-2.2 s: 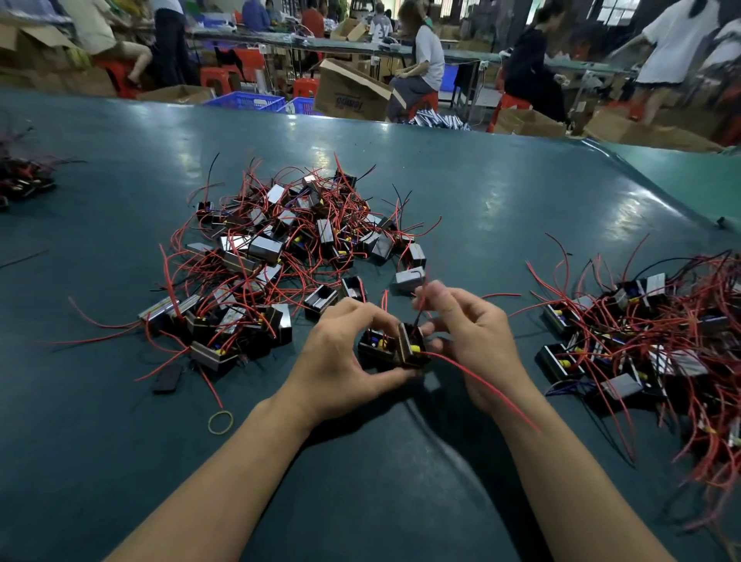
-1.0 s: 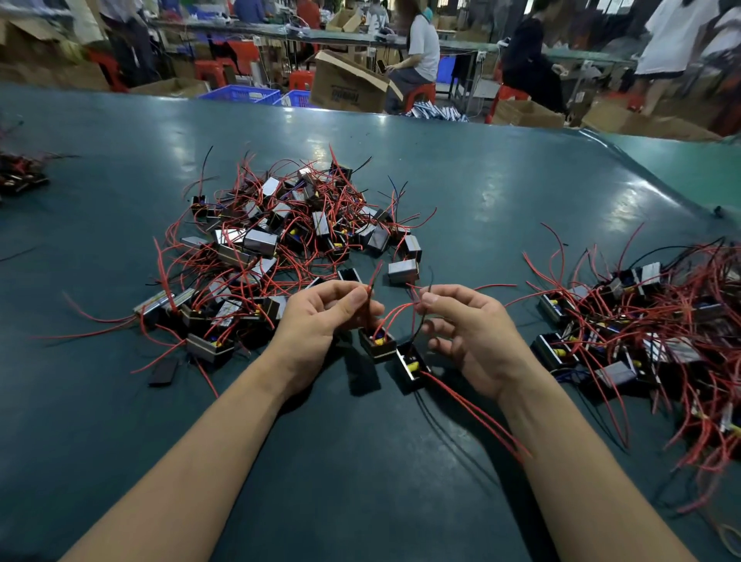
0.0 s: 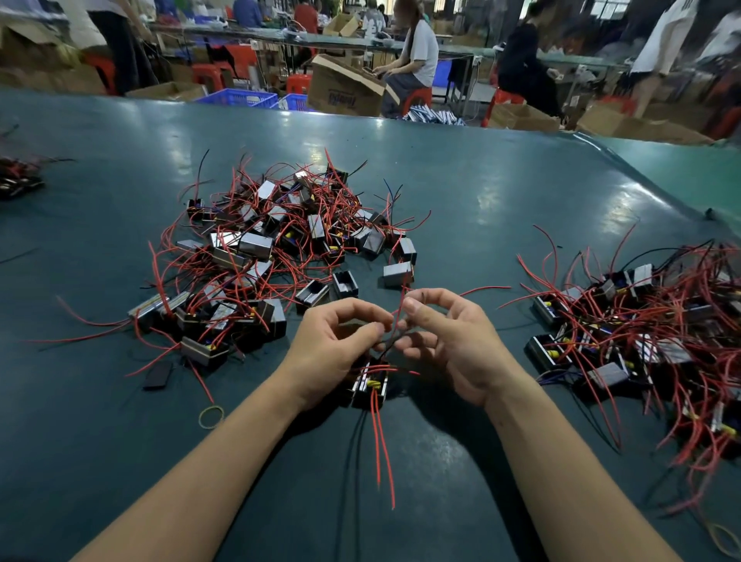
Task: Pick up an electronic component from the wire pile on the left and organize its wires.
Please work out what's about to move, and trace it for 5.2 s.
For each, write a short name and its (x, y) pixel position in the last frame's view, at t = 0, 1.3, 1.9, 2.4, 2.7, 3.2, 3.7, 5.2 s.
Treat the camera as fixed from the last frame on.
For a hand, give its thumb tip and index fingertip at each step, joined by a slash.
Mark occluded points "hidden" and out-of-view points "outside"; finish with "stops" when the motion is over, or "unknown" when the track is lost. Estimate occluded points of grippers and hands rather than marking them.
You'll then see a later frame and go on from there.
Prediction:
black component with red and black wires: (362, 379) (370, 365) (363, 367) hidden hidden hidden hidden hidden
black component with yellow part and long red wires: (373, 388) (374, 405) (367, 396) (366, 398) (366, 397) (365, 393) (364, 396) (360, 397)
left hand: (381, 328)/(389, 323) (380, 317)/(386, 317) (388, 319)/(387, 321) (389, 320)/(389, 326) (379, 318)/(378, 326) stops
right hand: (405, 303)/(405, 300) (395, 316)/(397, 308) (401, 303)/(401, 307) (407, 303)/(413, 321) (430, 288)/(433, 304) (409, 298)/(411, 299) (401, 308)/(405, 309) (403, 315)/(404, 312)

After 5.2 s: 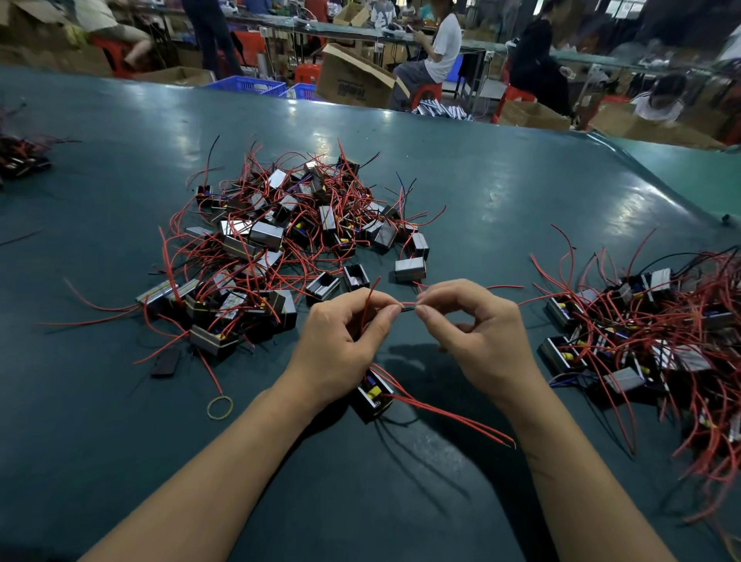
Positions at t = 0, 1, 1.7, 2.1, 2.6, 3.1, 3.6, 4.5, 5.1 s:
left hand: (393, 308)/(398, 312) (396, 303)/(393, 313) (400, 310)/(400, 319) (407, 323)/(407, 323) (393, 308)/(396, 317) (405, 317)/(406, 321) (393, 309)/(396, 318) (391, 300)/(395, 308) (395, 307)/(399, 317)
right hand: (418, 310)/(419, 307) (417, 310)/(420, 309) (415, 319)/(414, 327) (417, 327)/(425, 337) (414, 321)/(414, 317) (416, 322)/(431, 330) (415, 320)/(407, 312) (410, 309)/(411, 315) (409, 308)/(406, 329)

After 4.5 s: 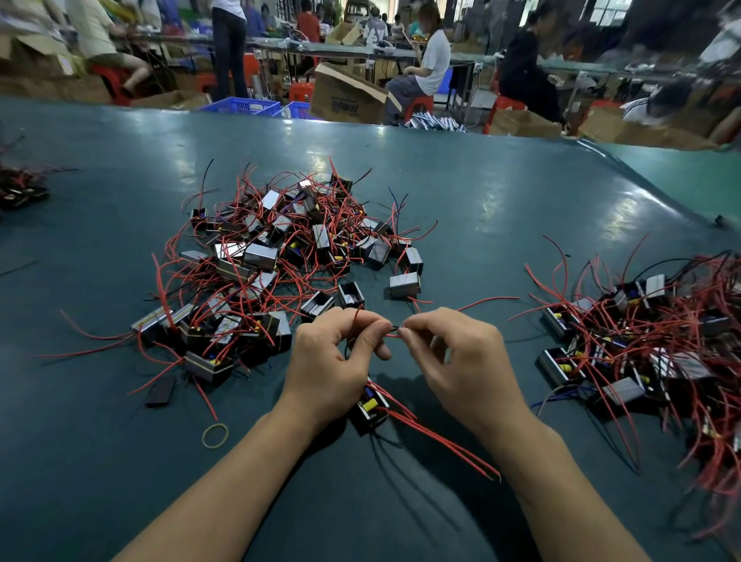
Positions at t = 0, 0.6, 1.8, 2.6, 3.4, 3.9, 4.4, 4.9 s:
black component with red and black wires: hidden hidden (358, 372) (356, 367) (359, 388) (358, 387) stops
black component with yellow part and long red wires: (369, 407) (369, 409) (370, 406) (356, 409) (349, 441) (347, 441) (345, 433) (345, 431)
left hand: (383, 321)/(388, 328) (387, 328)/(392, 337) (372, 311)/(381, 314) (366, 310)/(383, 310) (396, 344)/(406, 334) (395, 341)/(401, 337) (388, 333)/(396, 323) (384, 325)/(392, 325)
right hand: (403, 329)/(404, 334) (402, 328)/(401, 349) (409, 354)/(409, 358) (423, 330)/(413, 318) (400, 328)/(401, 325) (418, 312)/(421, 326) (410, 326)/(410, 332) (404, 331)/(405, 329)

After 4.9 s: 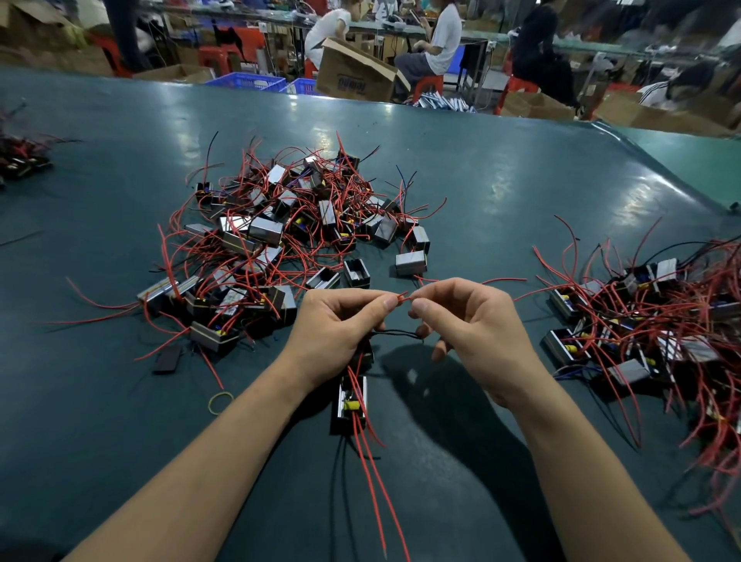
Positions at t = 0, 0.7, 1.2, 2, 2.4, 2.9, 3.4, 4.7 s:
black component with yellow part and long red wires: (351, 402) (351, 403) (351, 383) (351, 384) (353, 392) (351, 387) (350, 386) (345, 395)
left hand: (392, 300)/(400, 300) (399, 302)/(407, 303) (356, 270)/(370, 277) (367, 300)/(384, 286) (348, 348)/(381, 338) (362, 320)/(361, 321) (346, 308)/(353, 306) (396, 307)/(399, 300)
right hand: (412, 306)/(413, 304) (417, 301)/(416, 301) (428, 296)/(428, 296) (436, 296)/(436, 298) (439, 295)/(439, 298) (440, 294)/(440, 296) (442, 295)/(442, 297) (418, 298)/(419, 299)

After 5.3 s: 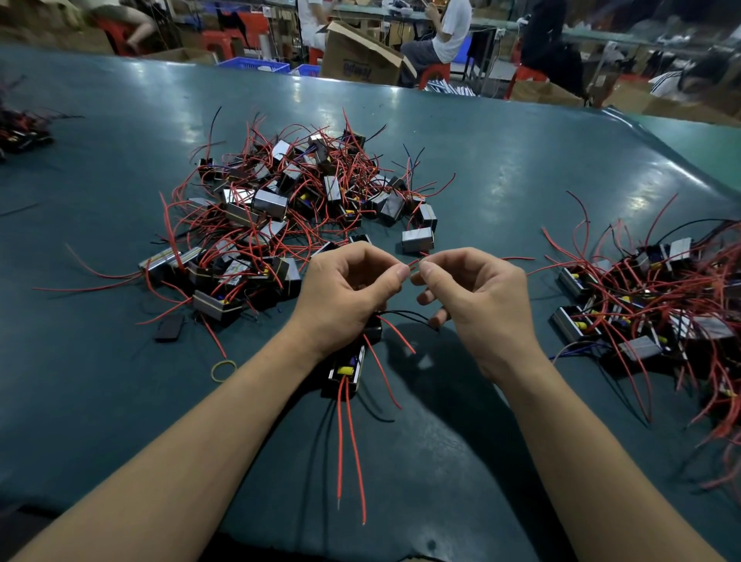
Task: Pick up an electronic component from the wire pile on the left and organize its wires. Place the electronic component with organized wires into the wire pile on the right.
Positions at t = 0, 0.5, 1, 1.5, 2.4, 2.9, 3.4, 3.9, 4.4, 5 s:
black component with red and black wires: (369, 330) (369, 335) (369, 345) hidden hidden (363, 346) (390, 316) hidden hidden hidden
black component with yellow part and long red wires: (345, 367) (340, 378) (337, 380) (334, 387) (335, 383) (334, 380) (372, 355) hidden hidden hidden
left hand: (404, 268)/(401, 273) (401, 276)/(399, 278) (407, 289)/(410, 287) (404, 293)/(408, 294) (405, 282)/(407, 284) (404, 283)/(404, 283) (337, 225)/(359, 233) (302, 218)/(350, 231) (356, 239)/(373, 252) (383, 271)/(369, 234)
right hand: (422, 264)/(423, 267) (418, 270)/(419, 267) (421, 280)/(419, 289) (422, 284)/(435, 313) (419, 280)/(436, 293) (420, 272)/(425, 306) (502, 212)/(496, 235) (418, 248)/(411, 254) (546, 267)/(551, 274) (452, 279)/(437, 285)

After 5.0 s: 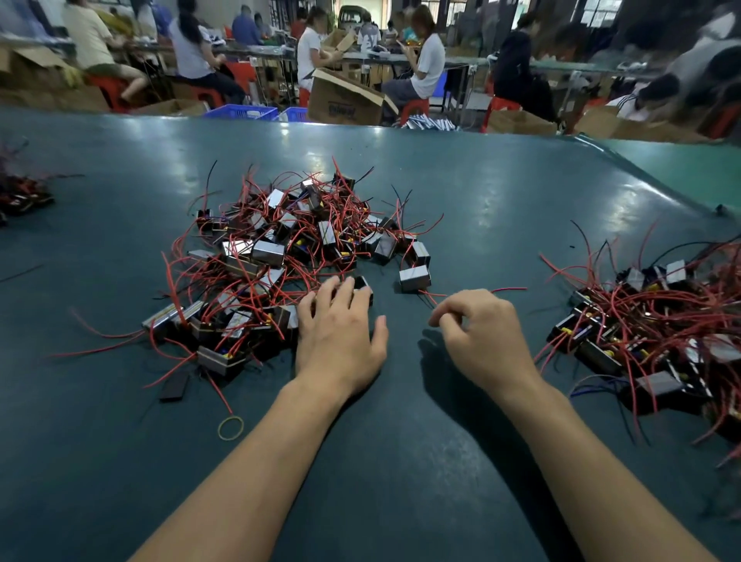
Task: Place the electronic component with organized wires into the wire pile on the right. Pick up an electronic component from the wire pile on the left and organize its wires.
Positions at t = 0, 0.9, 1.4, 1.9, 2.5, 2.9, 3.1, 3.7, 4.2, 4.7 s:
silver-sided black component with wires: hidden hidden hidden hidden hidden (419, 329) (412, 330) (372, 383) (369, 417) (378, 406)
small black component with red wires: hidden hidden (352, 272) (440, 326) (454, 355) (458, 345) (453, 349) (476, 328) (423, 359) (419, 359)
left hand: (382, 313)/(366, 277) (363, 265)/(350, 247) (363, 292)/(363, 254) (444, 344)/(446, 260) (401, 342)/(448, 336) (420, 311)/(408, 305) (405, 305)/(406, 303) (382, 285)/(395, 290) (376, 309)/(392, 322) (397, 309)/(404, 311)
right hand: (450, 317)/(435, 323) (440, 310)/(427, 308) (444, 309)/(428, 304) (430, 291)/(409, 291) (428, 286)/(422, 321) (428, 305)/(428, 302) (418, 308)/(418, 312) (469, 279)/(453, 282) (427, 313)/(420, 312) (425, 347)/(416, 341)

